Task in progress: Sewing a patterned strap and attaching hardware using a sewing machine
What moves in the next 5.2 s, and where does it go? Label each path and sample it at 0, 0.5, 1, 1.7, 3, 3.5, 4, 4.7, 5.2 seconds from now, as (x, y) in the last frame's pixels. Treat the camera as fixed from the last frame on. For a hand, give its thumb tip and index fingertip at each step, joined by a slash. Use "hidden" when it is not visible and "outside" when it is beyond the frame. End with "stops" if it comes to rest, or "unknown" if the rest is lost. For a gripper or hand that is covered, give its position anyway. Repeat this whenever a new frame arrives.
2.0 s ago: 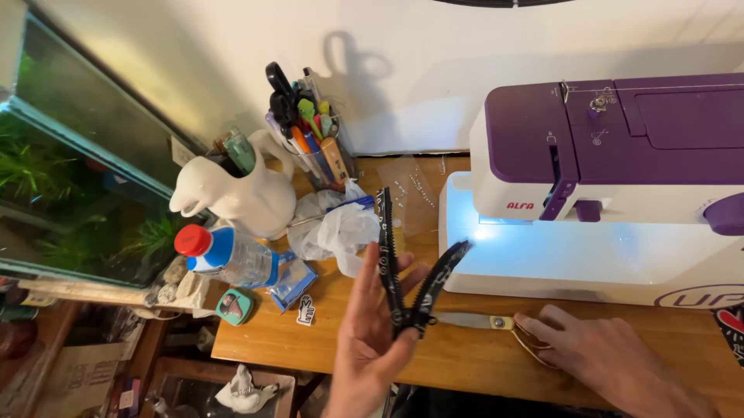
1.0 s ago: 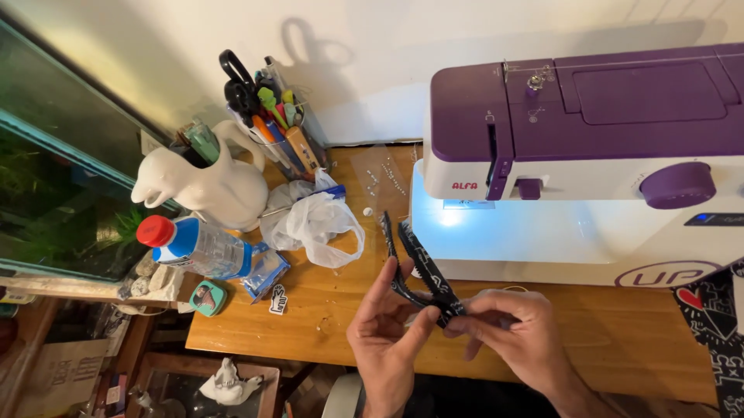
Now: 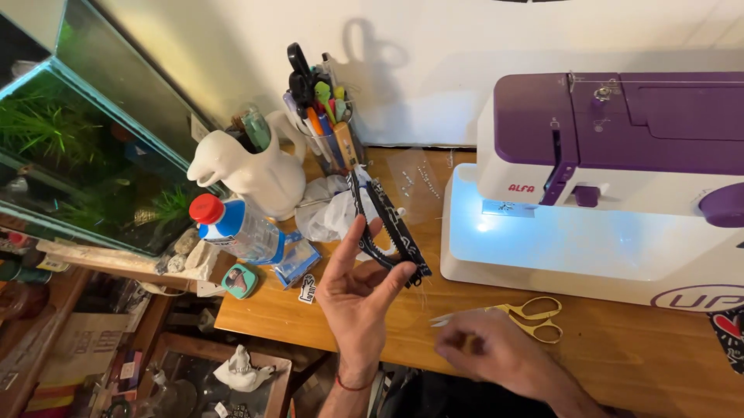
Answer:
black zipper with patterned fabric edging: (393, 238) (400, 218) (400, 246) (430, 278) (427, 256) (381, 256) (518, 413) outside outside
gold-handled scissors: (511, 313) (511, 313) (511, 313) (484, 352) (472, 315) (461, 301) (515, 334) outside hidden
left hand: (407, 267)/(358, 218) (414, 247)/(359, 191) (420, 265)/(372, 225) (458, 298)/(412, 255) (452, 271)/(412, 234) (400, 274)/(351, 230) outside/(523, 363) outside outside
right hand: (434, 349)/(442, 356) (562, 337)/(520, 294) (534, 352)/(536, 301) (455, 406)/(473, 397) (458, 356)/(471, 360) (469, 320)/(550, 332) (546, 376)/(533, 322) outside outside

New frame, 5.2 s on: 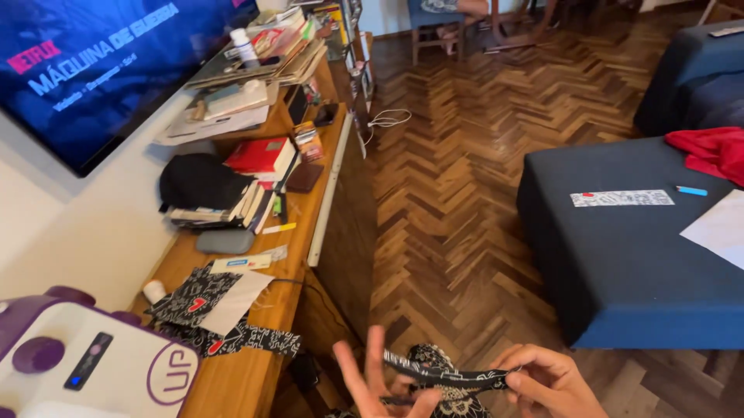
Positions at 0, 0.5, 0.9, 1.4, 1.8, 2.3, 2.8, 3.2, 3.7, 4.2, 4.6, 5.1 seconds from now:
black zipper with patterned fabric edging: (448, 377) (451, 379) (485, 341) (501, 355) (498, 351) (496, 366) (502, 371) (521, 360) (510, 354) (482, 394) (487, 416) (490, 405)
right hand: (507, 376)/(500, 374) (492, 366)/(491, 365) (507, 359)/(505, 356) (513, 378)/(508, 382) (511, 380)/(504, 376) (507, 383)/(500, 368) (546, 368)/(539, 358) (585, 346)/(580, 346) (566, 344)/(568, 353) outside/(498, 407) outside (486, 405)/outside

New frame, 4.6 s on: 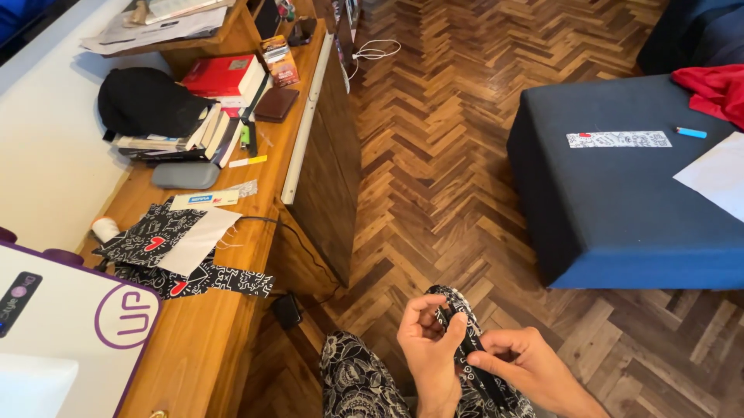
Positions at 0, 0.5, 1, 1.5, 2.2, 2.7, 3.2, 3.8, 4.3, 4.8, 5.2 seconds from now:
black zipper with patterned fabric edging: (474, 354) (478, 343) (487, 334) (473, 331) (490, 327) (452, 280) (403, 255) (445, 267) (471, 279) (482, 285) (485, 284)
left hand: (463, 315)/(447, 303) (469, 309)/(438, 294) (477, 315)/(478, 300) (471, 317)/(441, 279) (493, 322)/(445, 271) (448, 272)/(392, 241) (395, 250)/(333, 224) (428, 260)/(396, 244) (446, 264)/(399, 232) (457, 276)/(404, 240) (466, 284)/(409, 244)
right hand: (468, 357)/(500, 373) (472, 343)/(491, 362) (479, 330)/(501, 343) (494, 323)/(497, 286) (492, 306)/(478, 267) (461, 278)/(444, 240) (536, 331)/(521, 287) (528, 320)/(513, 278) (510, 276)/(509, 256) (476, 272)/(507, 265) (474, 265)/(498, 251)

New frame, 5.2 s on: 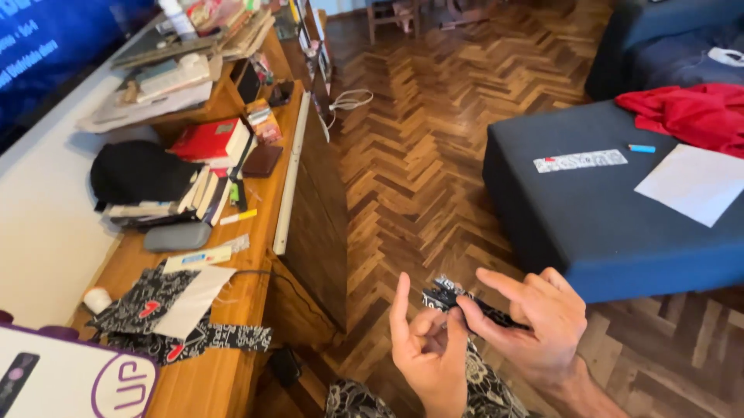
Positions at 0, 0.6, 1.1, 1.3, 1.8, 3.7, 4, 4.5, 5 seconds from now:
black zipper with patterned fabric edging: (474, 308) (482, 310) (479, 306) (478, 307) (459, 284) (277, 390) outside outside outside
left hand: (457, 310)/(401, 277) (467, 318)/(406, 282) (464, 322)/(406, 285) (462, 325)/(405, 285) (450, 311)/(395, 266) outside outside outside outside
right hand: (461, 291)/(481, 275) (469, 292)/(488, 275) (467, 290)/(485, 271) (464, 289)/(481, 272) (454, 277)/(462, 270) (264, 398)/(257, 386) (237, 411)/(234, 408) outside outside

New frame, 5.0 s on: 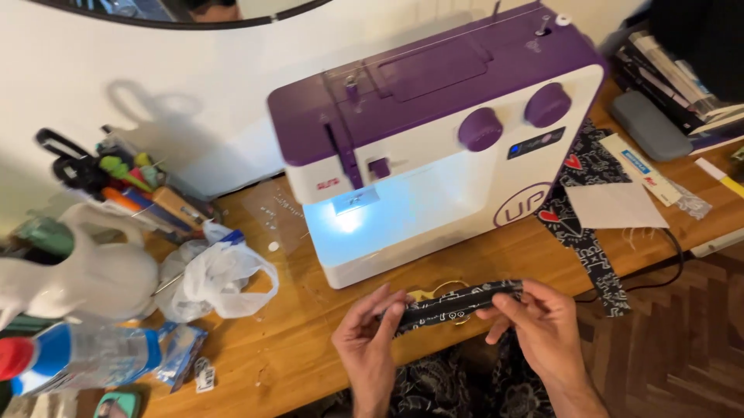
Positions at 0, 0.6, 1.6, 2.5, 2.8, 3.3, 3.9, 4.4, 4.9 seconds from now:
black zipper with patterned fabric edging: (456, 305) (478, 325) (567, 270) (554, 269) (552, 268) (555, 269) (520, 273) (440, 289) (396, 300)
long black patterned fabric strip: (601, 273) (595, 256) (547, 338) (537, 314) (536, 312) (534, 307) (502, 300) (459, 292) (423, 297)
left hand: (400, 307)/(385, 285) (492, 327)/(484, 317) (562, 287)/(570, 275) (554, 288)/(553, 275) (552, 285)/(552, 277) (556, 281)/(556, 282) (513, 288)/(508, 285) (461, 287)/(460, 278) (425, 298)/(422, 289)
right hand: (499, 299)/(492, 287) (558, 305)/(571, 286) (585, 291)/(599, 290) (571, 286)/(572, 270) (569, 283)/(570, 268) (564, 280)/(566, 270) (534, 283)/(537, 273) (494, 283)/(491, 269) (449, 299)/(446, 291)

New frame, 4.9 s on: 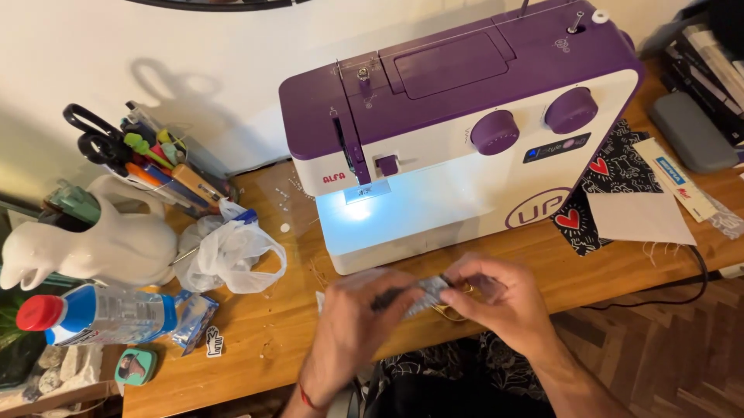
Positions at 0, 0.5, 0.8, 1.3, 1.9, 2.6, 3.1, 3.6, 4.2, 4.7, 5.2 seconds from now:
black zipper with patterned fabric edging: (395, 297) (499, 397) (497, 356) (526, 362) (527, 351) (545, 284) (575, 293) (565, 294) (567, 294) (572, 295) (561, 311)
long black patterned fabric strip: (424, 294) (535, 398) (520, 356) (549, 361) (553, 354) (543, 309) (556, 312) (543, 318) (571, 307) (576, 317) (565, 327)
heart-print fabric piece with white lining: (631, 202) (631, 202) (631, 202) (663, 137) (663, 139) (712, 152) stops
left hand: (423, 299)/(421, 290) (532, 388)/(532, 390) (521, 352)/(517, 345) (551, 350)/(541, 353) (555, 345)/(544, 346) (544, 311)/(545, 301) (559, 306)/(546, 270) (557, 314)/(554, 306) (569, 304)/(556, 298) (559, 306)/(551, 307) (551, 319)/(540, 321)
right hand: (448, 301)/(446, 293) (736, 371)/(737, 276) (649, 266)/(691, 197) (690, 155)/(689, 113) (607, 211)/(607, 196) (641, 210)/(637, 197) (585, 293)/(581, 284) (573, 296)/(568, 282) (578, 302)/(608, 279) (574, 307)/(590, 288) (565, 319)/(577, 294)

